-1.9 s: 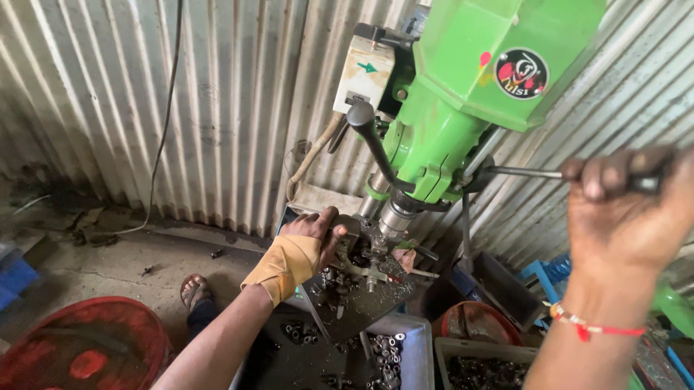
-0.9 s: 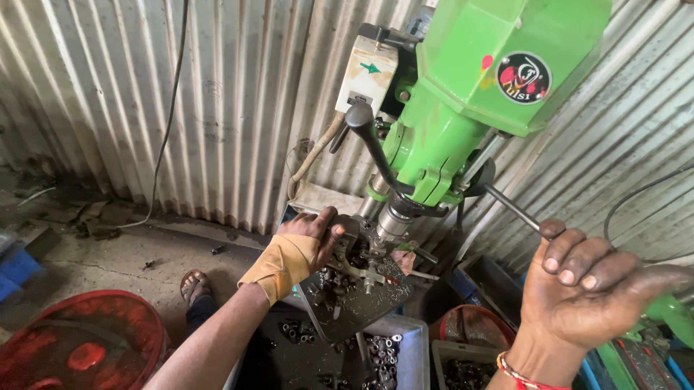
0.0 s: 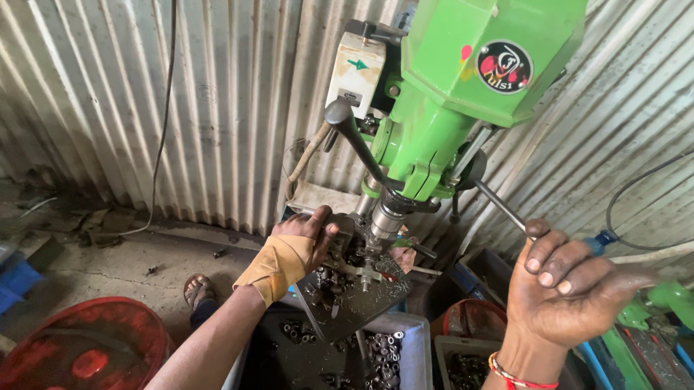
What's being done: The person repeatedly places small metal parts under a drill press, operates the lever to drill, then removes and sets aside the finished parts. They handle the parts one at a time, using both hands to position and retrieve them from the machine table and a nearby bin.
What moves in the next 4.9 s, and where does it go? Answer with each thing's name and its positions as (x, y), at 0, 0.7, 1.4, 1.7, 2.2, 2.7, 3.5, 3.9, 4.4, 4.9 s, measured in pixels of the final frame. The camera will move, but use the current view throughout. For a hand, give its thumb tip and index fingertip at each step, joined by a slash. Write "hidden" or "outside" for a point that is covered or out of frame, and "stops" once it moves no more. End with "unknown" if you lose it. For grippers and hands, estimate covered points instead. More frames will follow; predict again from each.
drill press feed lever: (523, 226) (558, 171) (558, 171) (558, 171) (558, 171) (558, 171) (539, 208) (531, 221) (524, 227) (517, 230)
metal toggle clamp: (343, 266) (321, 279) (326, 290) (324, 286) (322, 284) (323, 284) (331, 270) (335, 270) stops
small dark metal part: (370, 260) (370, 260) (407, 314) hidden hidden hidden hidden hidden hidden hidden
small dark metal part: hidden hidden hidden (372, 270) (377, 279) (358, 258) (362, 265) stops
left hand: (335, 225)/(327, 212) (321, 274)/(303, 268) (319, 280)/(300, 286) (319, 280)/(299, 284) (317, 282)/(297, 284) (313, 275)/(295, 276) (319, 229)/(318, 212) (322, 230)/(320, 212) stops
right hand: (645, 290)/(560, 300) (408, 282)/(396, 270) (429, 290)/(413, 287) (365, 268)/(379, 264) (367, 284)/(377, 281) (370, 268)/(366, 262) (684, 234)/(600, 264) (680, 271)/(582, 298) (659, 285)/(567, 306) (644, 292)/(558, 310)

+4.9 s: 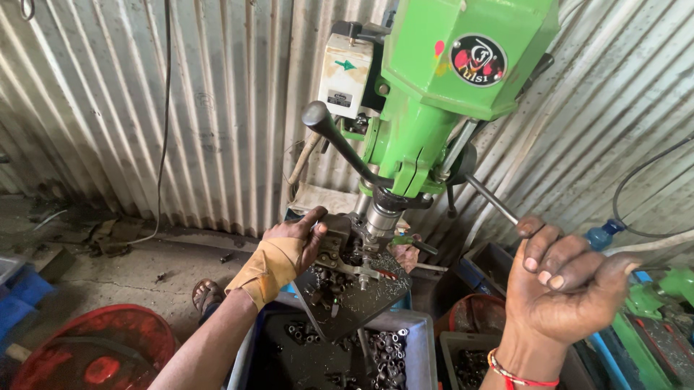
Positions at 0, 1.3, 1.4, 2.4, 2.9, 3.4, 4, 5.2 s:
drill press feed lever: (514, 220) (550, 162) (550, 162) (550, 162) (550, 162) (550, 162) (550, 162) (541, 190)
metal toggle clamp: (340, 265) (322, 289) (323, 288) (322, 289) (321, 287) (321, 287) (319, 282) (331, 272)
small dark metal part: (367, 258) (367, 258) (355, 266) hidden hidden hidden hidden hidden
left hand: (324, 226)/(323, 208) (316, 283)/(299, 290) (316, 283)/(299, 288) (315, 282)/(297, 289) (315, 279)/(297, 285) (315, 279)/(295, 286) (313, 276)/(296, 280) (314, 227)/(309, 217)
right hand: (638, 275)/(554, 297) (385, 270)/(374, 270) (376, 264)/(366, 263) (378, 285)/(385, 273) (369, 290)/(375, 276) (356, 303)/(367, 281) (352, 276)/(362, 262) (671, 208)/(606, 239)

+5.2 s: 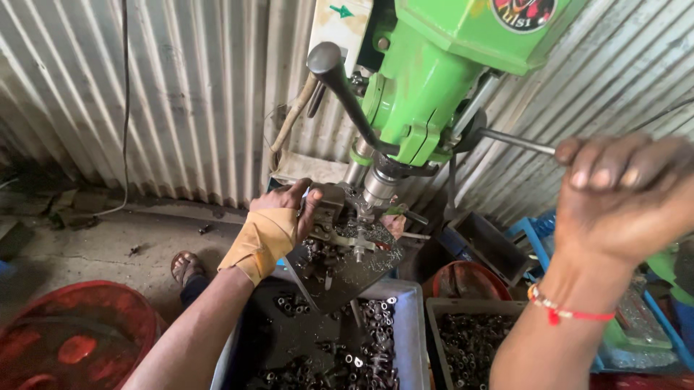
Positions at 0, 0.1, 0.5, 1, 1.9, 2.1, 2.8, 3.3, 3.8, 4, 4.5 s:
drill press feed lever: (555, 152) (546, 166) (540, 176) (532, 178) (523, 184) (511, 197) (565, 116) stops
metal toggle clamp: (336, 238) (334, 238) (337, 236) (340, 232) (341, 231) (341, 230) (329, 251) (327, 249) (327, 250) (328, 247) (334, 238)
small dark metal part: (363, 229) (363, 229) (363, 229) (363, 229) (363, 229) (363, 229) (389, 256) hidden hidden hidden hidden
left hand: (319, 192)/(310, 182) (319, 193)/(309, 185) (322, 190)/(311, 184) (324, 187)/(312, 185) (327, 185)/(314, 185) (325, 184)/(312, 183) (321, 243)/(304, 245) (323, 242)/(301, 247) (321, 239)/(301, 243) (321, 238)/(301, 243) (311, 229)/(294, 231)
right hand: outside/(631, 199) (688, 193)/(614, 221) (685, 216)/(595, 244) (670, 225)/(585, 246) (643, 239)/(560, 262) (610, 249)/(546, 259) (412, 245)/(398, 241) (338, 269)/(346, 247) (380, 241)/(379, 236) (369, 233)/(368, 226) (367, 230)/(369, 222)

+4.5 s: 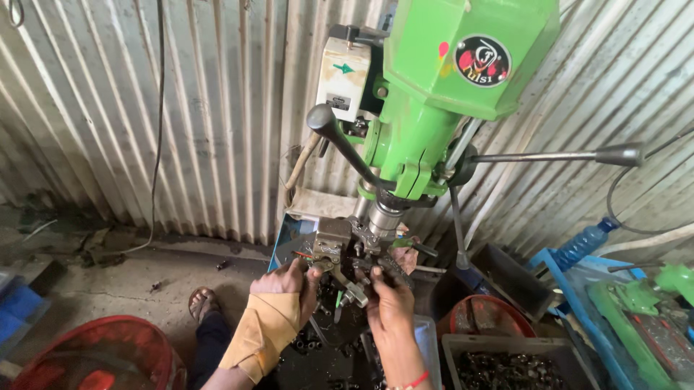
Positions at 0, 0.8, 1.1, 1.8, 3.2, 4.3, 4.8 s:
drill press feed lever: (553, 157) (560, 174) (541, 204) (526, 214) (551, 158) stops
metal toggle clamp: (339, 277) (341, 274) (344, 272) (347, 270) (344, 273) (336, 287) (332, 291)
small dark metal part: (367, 265) (371, 263) (371, 263) (371, 263) (371, 263) (424, 310) hidden
left hand: (316, 268)/(301, 270) (321, 233)/(314, 225) (322, 231)/(316, 228) (327, 230)/(319, 230) (315, 253)/(300, 258) (329, 268)/(313, 241) (329, 269)/(313, 242)
right hand: (373, 269)/(376, 261) outside/(633, 206) outside/(612, 265) (665, 253)/(591, 288) (403, 274)/(391, 270) (446, 300)/(422, 295) (370, 299)/(373, 286)

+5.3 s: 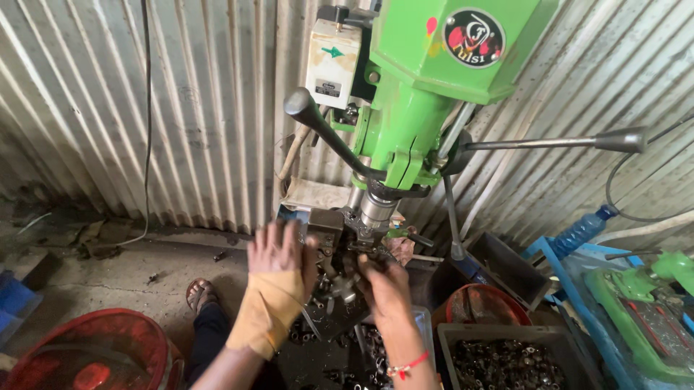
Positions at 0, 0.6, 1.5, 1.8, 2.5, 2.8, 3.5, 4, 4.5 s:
drill press feed lever: (549, 143) (549, 156) (519, 202) (517, 206) (503, 224) (547, 144) stops
metal toggle clamp: (333, 277) (339, 260) (341, 260) (341, 261) (340, 257) (334, 276) (320, 269) (313, 268) (315, 265)
left hand: (310, 241)/(296, 217) (332, 219)/(319, 211) (333, 219)/(322, 208) (334, 217)/(323, 208) (332, 218)/(320, 203) (326, 259)/(289, 224) (327, 269)/(294, 238) stops
right hand: (363, 260)/(366, 249) (689, 143)/(623, 176) (645, 246)/(569, 276) (638, 251)/(567, 284) (580, 290)/(528, 292) (401, 264)/(391, 257) (357, 306)/(362, 304) (325, 320)/(337, 301) (350, 261)/(361, 250)

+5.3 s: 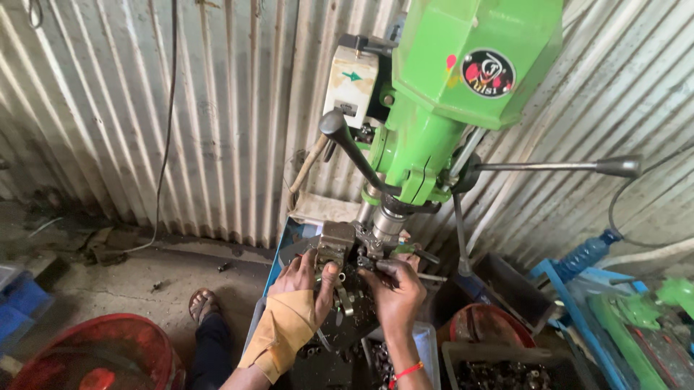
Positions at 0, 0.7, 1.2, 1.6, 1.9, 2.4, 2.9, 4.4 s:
drill press feed lever: (553, 167) (564, 169) (546, 216) (532, 218) (527, 220) (521, 225) (519, 226) (547, 164)
metal toggle clamp: (339, 284) (346, 274) (349, 274) (348, 272) (350, 270) (349, 268) (349, 268) (328, 278)
left hand: (333, 268)/(310, 249) (342, 232)/(332, 221) (342, 231)/(330, 221) (342, 229)/(331, 220) (343, 228)/(331, 217) (342, 226)/(330, 216) (342, 227)/(329, 219) (340, 283)/(303, 248)
right hand: (365, 270)/(380, 262) (675, 134)/(631, 158) outside/(616, 283) (683, 263)/(601, 291) (663, 267)/(588, 296) (649, 272)/(579, 301) (640, 276)/(571, 305) (348, 288)/(343, 272)

